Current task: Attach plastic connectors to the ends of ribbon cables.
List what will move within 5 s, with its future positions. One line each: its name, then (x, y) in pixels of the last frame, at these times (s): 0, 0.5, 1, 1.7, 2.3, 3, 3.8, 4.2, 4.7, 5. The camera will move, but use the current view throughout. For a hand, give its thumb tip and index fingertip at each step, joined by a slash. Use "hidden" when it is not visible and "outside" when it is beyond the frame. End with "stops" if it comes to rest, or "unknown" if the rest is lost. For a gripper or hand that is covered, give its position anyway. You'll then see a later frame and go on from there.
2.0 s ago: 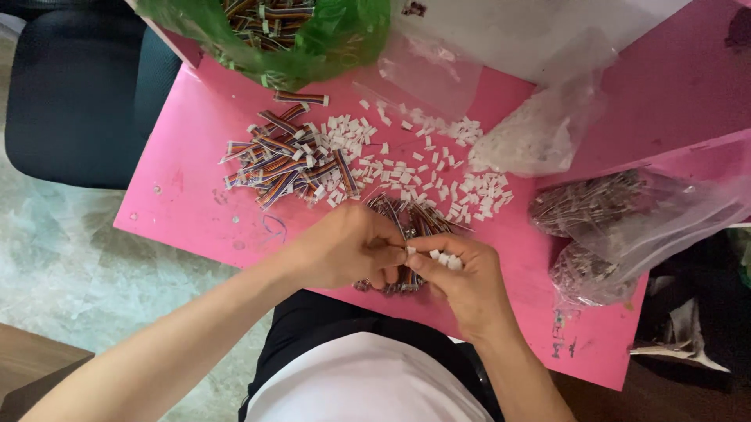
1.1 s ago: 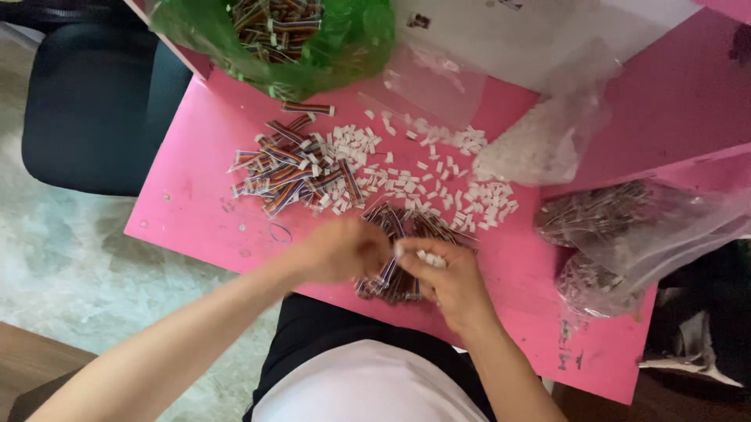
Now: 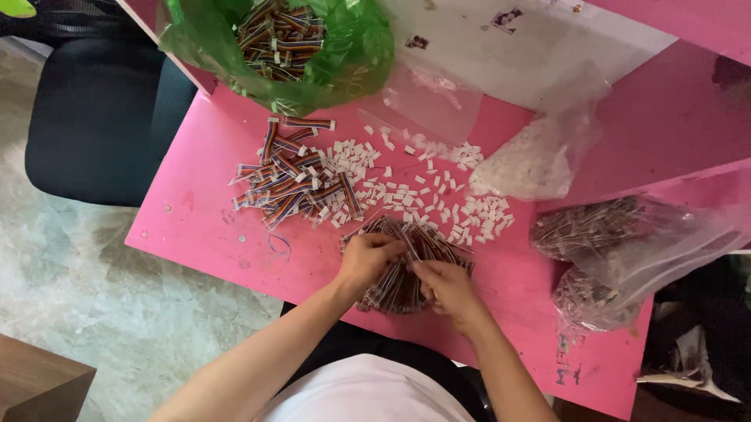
multicolored ribbon cable: (410, 246) (409, 262) (398, 287) (399, 284) (384, 289) (388, 285) (397, 265) (379, 251) (303, 209) (303, 209)
handful of white plastic connectors: hidden hidden (459, 291) (448, 297) (467, 305) (468, 291) (452, 278) (450, 268) (455, 289) (427, 307)
white plastic connector: hidden hidden hidden (426, 268) (427, 277) (424, 277) (418, 265) (399, 248) hidden hidden
left hand: (400, 243)/(400, 248) (399, 227)/(416, 230) (421, 259)/(430, 272) (414, 279)/(421, 296) (408, 284)/(407, 301) (410, 284)/(405, 295) (400, 278)/(397, 284) (377, 255)/(383, 255) (365, 271)/(357, 263) (366, 278)/(355, 271)
right hand: (418, 265)/(414, 267) (432, 284)/(420, 285) (444, 249)/(425, 248) (433, 267)/(413, 259) (442, 277)/(427, 269) (439, 279)/(427, 268) (420, 275)/(418, 265) (426, 267)/(421, 256) (441, 254)/(426, 259) (405, 276)/(395, 282)

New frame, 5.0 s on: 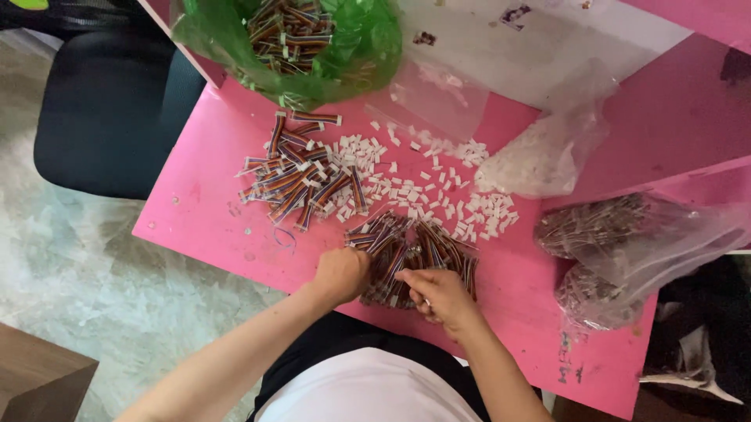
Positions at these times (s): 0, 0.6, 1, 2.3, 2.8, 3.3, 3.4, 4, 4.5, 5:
bunch of ribbon cables with connectors: (291, 181) (291, 181) (295, 161) (285, 93) (285, 47) (300, 35) stops
multicolored ribbon cable: (358, 191) (358, 191) (358, 191) (358, 191) (358, 191) (358, 191) (358, 191) (358, 191) (358, 191) (378, 139)
multicolored ribbon cable: hidden hidden hidden (324, 94) (324, 94) (324, 94) (324, 94) (285, 114) (285, 39) hidden
small bunch of ribbon cables: hidden hidden hidden hidden (299, 143) (310, 152) (315, 144) (287, 143) (286, 62) hidden
handful of white plastic connectors: (427, 305) (420, 306) (429, 307) (421, 304) (414, 310) (420, 304) (420, 306) (427, 317) (422, 318) (419, 330)
left hand: (367, 277)/(356, 269) (367, 264)/(357, 250) (311, 224)/(310, 134) (293, 114)/(309, 114) (291, 28)/(308, 33) (311, 165)/(313, 141) (315, 156)/(314, 138) (292, 154)/(298, 141) (297, 86)/(302, 96) (393, 175)/(376, 168)
right hand: (405, 274)/(395, 281) (400, 274)/(390, 281) (412, 276)/(401, 283) (416, 266)/(403, 278) (412, 272)/(398, 284) (416, 265)/(402, 272) (417, 271)/(402, 275) (423, 281)/(407, 288) (415, 284)/(400, 291) (417, 293)/(404, 301)

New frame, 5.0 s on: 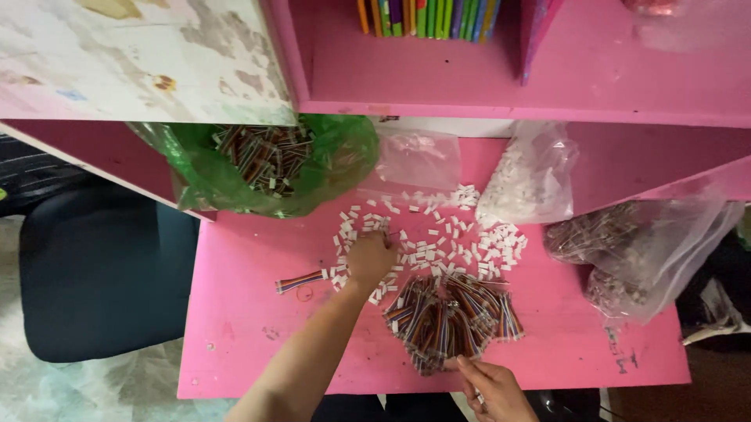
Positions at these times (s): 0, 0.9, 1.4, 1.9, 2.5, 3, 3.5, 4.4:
multicolored ribbon cable: (386, 240) (270, 163) hidden hidden hidden hidden hidden hidden
multicolored ribbon cable: (302, 280) (240, 165) hidden hidden hidden hidden hidden hidden
multicolored ribbon cable: hidden hidden hidden hidden (529, 308) (522, 294) (549, 292) (559, 284)
handful of white plastic connectors: (480, 399) (474, 385) (487, 419) outside hidden hidden hidden hidden
pile of white plastic connectors: (429, 243) (429, 243) (438, 246) (472, 238) stops
left hand: (401, 249)/(381, 246) (265, 173)/(267, 167) (396, 299)/(375, 227) (386, 212)/(372, 187) (433, 281)/(427, 261) (514, 332)/(509, 325) outside outside
right hand: (464, 361)/(453, 369) (456, 352)/(445, 360) (473, 377)/(459, 383) (484, 389)/(470, 393) (532, 335)/(546, 331) (522, 314)/(535, 318) (557, 314)/(549, 320) (576, 307)/(568, 320)

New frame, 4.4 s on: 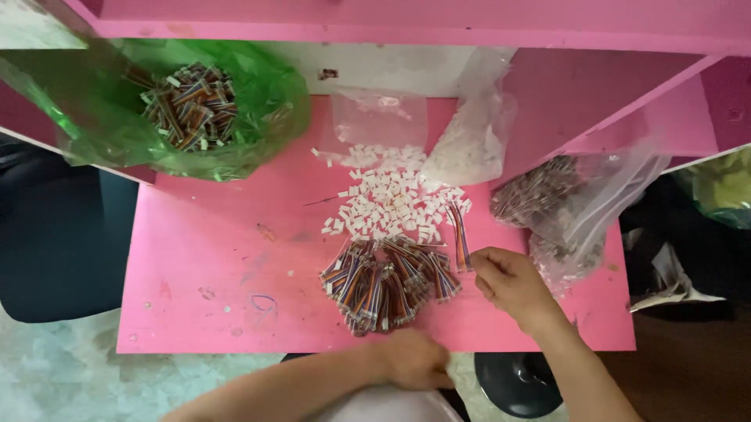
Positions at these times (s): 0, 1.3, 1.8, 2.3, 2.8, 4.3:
multicolored ribbon cable: (460, 238) (381, 316) (371, 295) (376, 300) (369, 295) (357, 309)
handful of white plastic connectors: hidden hidden (424, 289) (424, 302) (434, 310) (437, 293)
white plastic connector: hidden hidden hidden (400, 282) (393, 277) (390, 297)
left hand: (448, 387)/(432, 376) (398, 291)/(407, 302) (378, 286)/(386, 299) (382, 294)/(388, 309) (377, 288)/(386, 299) (370, 305)/(375, 314)
right hand: (474, 260)/(468, 274) (406, 268)/(397, 270) (409, 290)/(416, 276) (411, 275)/(390, 263) (409, 273)/(400, 277) (404, 297)/(393, 289)

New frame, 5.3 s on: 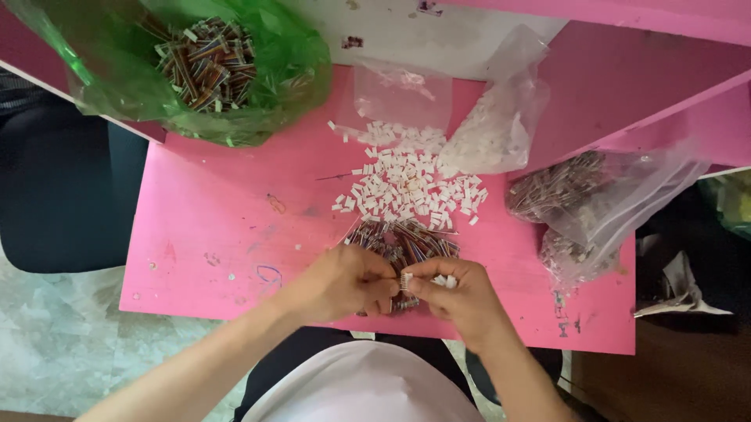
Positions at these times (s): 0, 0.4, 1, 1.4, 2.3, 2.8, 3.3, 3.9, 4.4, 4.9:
multicolored ribbon cable: (381, 281) (382, 275) (383, 272) (381, 271) (389, 254) (291, 210) stops
multicolored ribbon cable: hidden hidden hidden hidden hidden (452, 258) (439, 258) (403, 257) (398, 282) (396, 283)
handful of white plastic connectors: (445, 281) (438, 279) (440, 275) (438, 273) (443, 267) hidden hidden hidden (459, 296) (446, 289)
white plastic connector: (407, 279) (406, 273) (406, 271) (402, 271) (406, 259) (311, 205) stops
left hand: (391, 288)/(388, 300) (394, 283)/(394, 295) (393, 279)/(391, 284) (387, 273)/(384, 277) (390, 270)/(395, 254) (303, 211)/(299, 200) (414, 273)/(417, 268) (407, 242)/(421, 250) (420, 265)/(427, 280) (403, 278)/(415, 288)
right hand: (411, 285)/(407, 276) (408, 278)/(405, 271) (410, 274)/(405, 265) (411, 271)/(406, 262) (416, 260)/(409, 251) (464, 263)/(469, 261) (449, 275)/(445, 287) (402, 286)/(404, 303) (440, 250)/(418, 253) (434, 266)/(412, 246)

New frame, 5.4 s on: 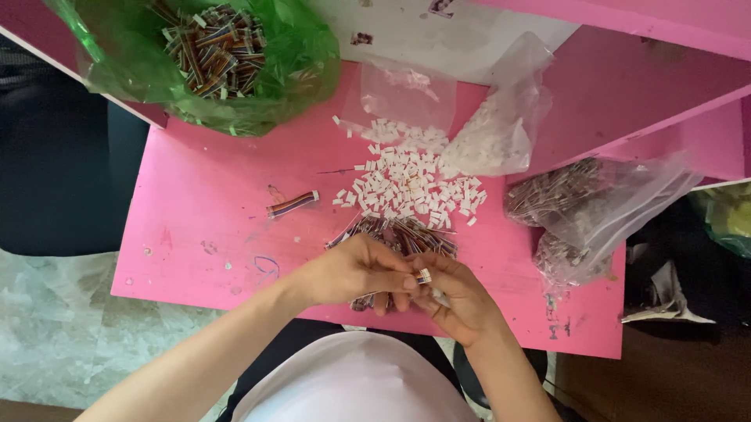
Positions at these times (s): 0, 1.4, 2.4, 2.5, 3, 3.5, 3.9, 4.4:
multicolored ribbon cable: (393, 286) (393, 269) (396, 265) (394, 263) (389, 255) (390, 251) (387, 250) (287, 166)
handful of white plastic connectors: (441, 297) (445, 275) (448, 271) (443, 269) (437, 268) (440, 262) (431, 262) hidden
white plastic connector: (425, 275) (413, 269) (415, 264) (412, 262) (408, 256) (409, 254) (404, 253) (305, 150)
left hand: (409, 286)/(411, 298) (405, 274)/(390, 284) (400, 263)/(400, 272) (401, 261)/(399, 270) (396, 260)/(390, 262) (397, 262)/(392, 257) (388, 254)/(385, 252) (349, 200)/(343, 182)
right hand: (424, 270)/(413, 263) (416, 274)/(412, 265) (421, 268)/(417, 260) (416, 268)/(412, 259) (410, 265)/(407, 255) (415, 260)/(411, 251) (407, 258)/(401, 251) (434, 285)/(451, 276)

